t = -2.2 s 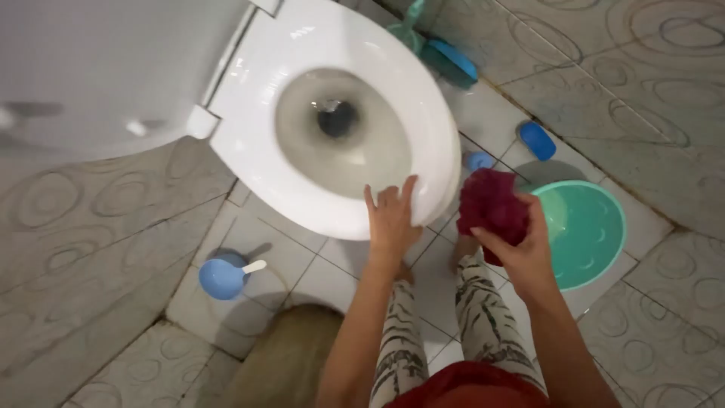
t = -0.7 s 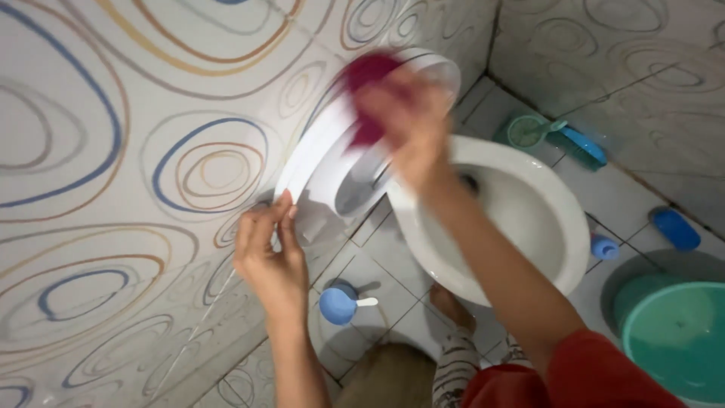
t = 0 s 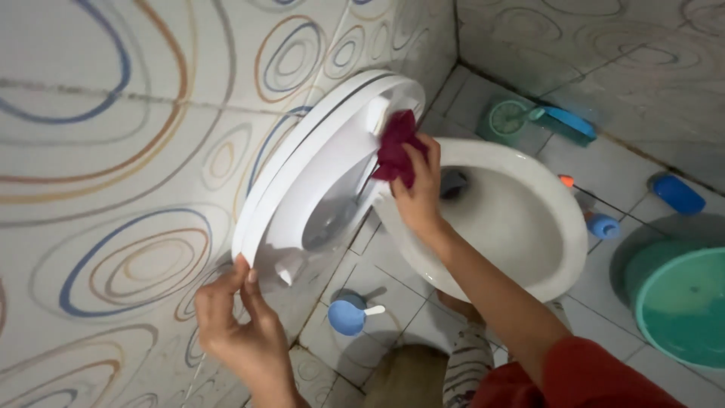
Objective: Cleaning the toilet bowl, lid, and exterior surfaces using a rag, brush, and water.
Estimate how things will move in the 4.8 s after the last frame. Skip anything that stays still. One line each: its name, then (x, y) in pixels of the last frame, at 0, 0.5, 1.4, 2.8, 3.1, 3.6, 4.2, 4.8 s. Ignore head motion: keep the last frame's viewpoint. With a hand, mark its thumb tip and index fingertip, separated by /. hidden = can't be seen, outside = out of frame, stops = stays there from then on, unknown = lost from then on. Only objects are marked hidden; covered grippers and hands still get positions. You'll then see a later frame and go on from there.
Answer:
maroon rag: (398, 148) (411, 117) (303, 218) (358, 215) (380, 182) (418, 109) (372, 192) (395, 155)
white toilet seat: (331, 190) (326, 176) (337, 169) (294, 173) (296, 171) (302, 170) (287, 171) (287, 173)
left hand: (248, 273)/(242, 268) (244, 274)/(240, 269) (258, 272)/(252, 252) (303, 243)/(282, 237) (307, 241)/(286, 235) (309, 248)/(287, 238) (303, 237)/(283, 228) (305, 231)/(285, 226)
right hand: (395, 172)/(403, 145) (408, 143)/(407, 116) (291, 254)/(284, 227) (360, 225)/(370, 200) (380, 185)/(393, 160) (408, 122)/(421, 94) (369, 218)/(372, 186) (373, 188)/(378, 160)

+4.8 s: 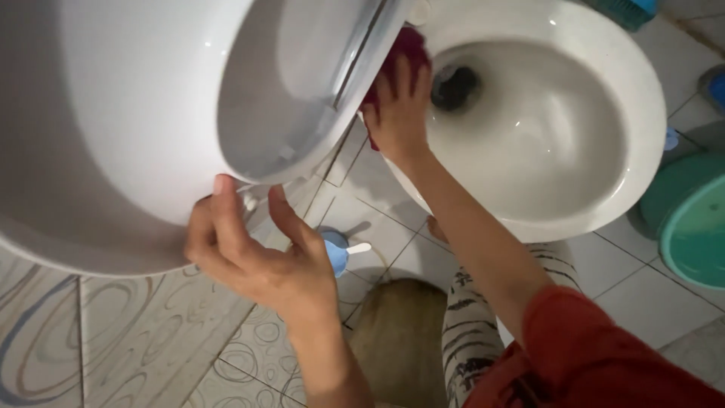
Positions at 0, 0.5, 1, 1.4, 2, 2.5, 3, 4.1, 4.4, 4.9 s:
maroon rag: (399, 66) (448, 32) (472, 28) (607, 127) (603, 151) (428, 198) (394, 178) (409, 179) (506, 217) (393, 165)
white toilet seat: (221, 91) (261, 92) (250, 100) (265, 119) (291, 120) (285, 149) (220, 169) (223, 172) (228, 179) (242, 200)
left hand: (266, 188)/(222, 189) (274, 203)/(237, 205) (316, 178)/(283, 177) (336, 187)/(288, 176) (349, 197)/(310, 176) (344, 203)/(311, 178) (309, 215)/(281, 194) (282, 239)/(259, 224) (265, 255)/(232, 235) (261, 279)/(224, 259)
right hand: (368, 114)/(375, 74) (436, 67)/(445, 25) (471, 65)/(450, 28) (578, 158)/(603, 114) (573, 180)/(587, 143) (421, 224)/(422, 188) (387, 197)/(402, 153) (408, 217)/(400, 170) (501, 249)/(493, 207) (393, 181)/(406, 134)

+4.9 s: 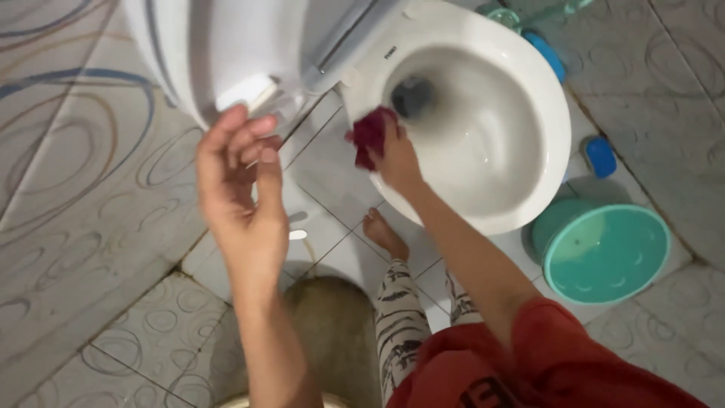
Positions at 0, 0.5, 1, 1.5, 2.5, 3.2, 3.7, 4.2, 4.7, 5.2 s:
maroon rag: (372, 137) (403, 56) (301, 149) (293, 111) (349, 145) (316, 179) (286, 196) (433, 208) (409, 76) (501, 104)
white toilet seat: (283, 51) (313, 62) outside outside outside outside (428, 6) (332, 83) (289, 56) (329, 56)
left hand: (269, 152)/(241, 112) (279, 186)/(243, 162) (313, 285)/(294, 272) (324, 291)/(313, 279) (297, 239)/(265, 221) (355, 278)/(345, 262) (314, 297)/(303, 280) (336, 194)/(261, 202) (332, 132)/(272, 130) (345, 122)/(302, 121)
right hand: (368, 153)/(389, 111) (365, 93)/(412, 31) (292, 156)/(275, 134) (316, 135)/(270, 134) (361, 161)/(341, 152) (332, 191)/(316, 166) (301, 197)/(284, 170) (445, 216)/(440, 182) (403, 88)/(411, 73) (513, 126)/(509, 107)

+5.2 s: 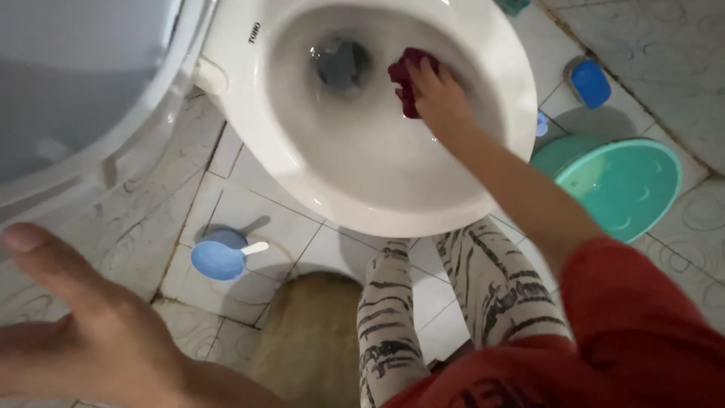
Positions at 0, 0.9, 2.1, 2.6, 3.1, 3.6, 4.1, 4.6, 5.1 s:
maroon rag: (412, 79) (459, 117) (409, 331) (317, 395) (266, 398) (273, 377) (342, 334) (364, 294) (384, 277)
white toilet seat: (85, 113) (33, 127) (353, 178) (353, 178) (353, 178) (353, 178) (353, 178) (353, 178) (343, 230)
blue water dipper with white handle: (220, 258) (220, 258) (220, 258) (220, 258) (220, 254) (185, 256) (189, 299) (437, 241) (573, 196)
left hand: (48, 260)/(9, 255) (76, 267)/outside (390, 343)/(381, 334) (334, 393)/(304, 388) (276, 397)/(255, 400) (288, 378)/(263, 381) (331, 343)/(321, 324) (386, 295)/(370, 273) (381, 287)/(358, 279)
right hand: (431, 104)/(423, 81) (455, 146)/(455, 127) (430, 336)/(405, 331) (326, 401)/(285, 387) (228, 309)/(226, 281) (207, 330)/(218, 317) outside outside (691, 375)/(675, 358)

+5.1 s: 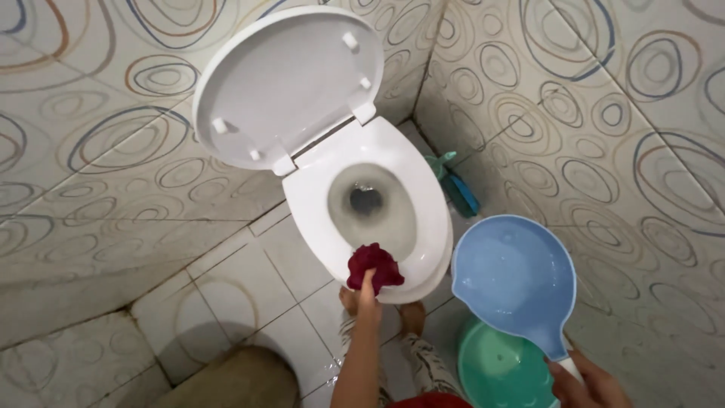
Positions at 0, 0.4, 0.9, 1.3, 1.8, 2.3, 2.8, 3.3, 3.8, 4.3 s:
maroon rag: (374, 269) (309, 267) (262, 186) (256, 180) (255, 179) (252, 177) (252, 168) (246, 154) (246, 156) (246, 162)
white toilet seat: (369, 210) (356, 184) (321, 130) (316, 111) (306, 116) (328, 98) (318, 98) (281, 100) (284, 92) (295, 96)
blue water dipper with white handle: (515, 279) (496, 246) (373, 152) (314, 135) (308, 89) (321, 137) (344, 176) (436, 223) (457, 142) (394, 97)
left hand: (370, 269)/(353, 268) (300, 276)/(308, 263) (261, 198)/(257, 160) (252, 201)/(252, 162) (251, 200)/(253, 165) (248, 197)/(249, 166) (252, 187)/(249, 155) (252, 170)/(234, 122) (250, 174)/(234, 125) (250, 178)/(237, 131)
right hand: (556, 365)/(551, 363) (541, 330)/(534, 320) (435, 207)/(437, 208) (383, 175)/(386, 180) (404, 136)/(411, 142) (388, 167)/(400, 172) (379, 211)/(388, 205) (464, 271)/(471, 262) (479, 193)/(490, 183) (455, 161)/(448, 147)

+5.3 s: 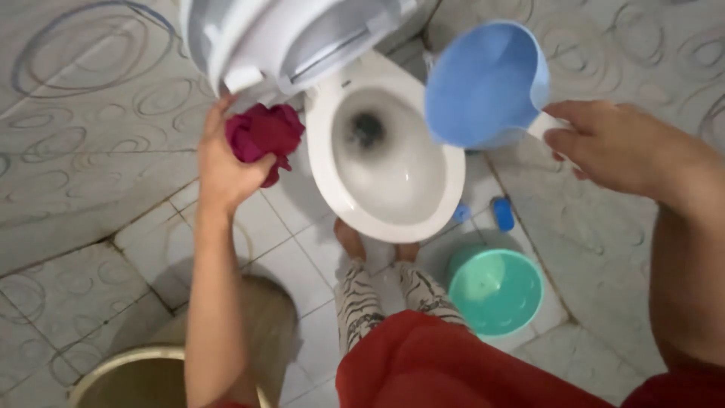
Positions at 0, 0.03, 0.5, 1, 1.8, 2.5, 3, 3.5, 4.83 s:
maroon rag: (265, 136) (267, 138) (277, 157) (338, 201) (264, 281) (215, 239) (203, 226) (231, 165) (247, 161)
white toilet seat: (317, 40) (320, 41) (339, 60) (356, 106) (414, 90) stops
blue water dipper with white handle: (487, 87) (492, 88) hidden (326, 195) (139, 260) (151, 203) (100, 244) stops
left hand: (272, 155)/(248, 108) (272, 158)/(252, 115) (282, 173)/(262, 134) (346, 221)/(328, 179) (270, 284)/(255, 275) (224, 242)/(202, 238) (193, 238)/(168, 220) (260, 178)/(220, 162) (249, 159)/(251, 157)
right hand: (552, 135)/(546, 110) (559, 132)/(556, 109) (567, 113)/(559, 43) (558, 235)/(548, 174) (227, 248)/(225, 227) (219, 202)/(214, 182) (215, 205)/(213, 200) (259, 167)/(257, 161) unknown

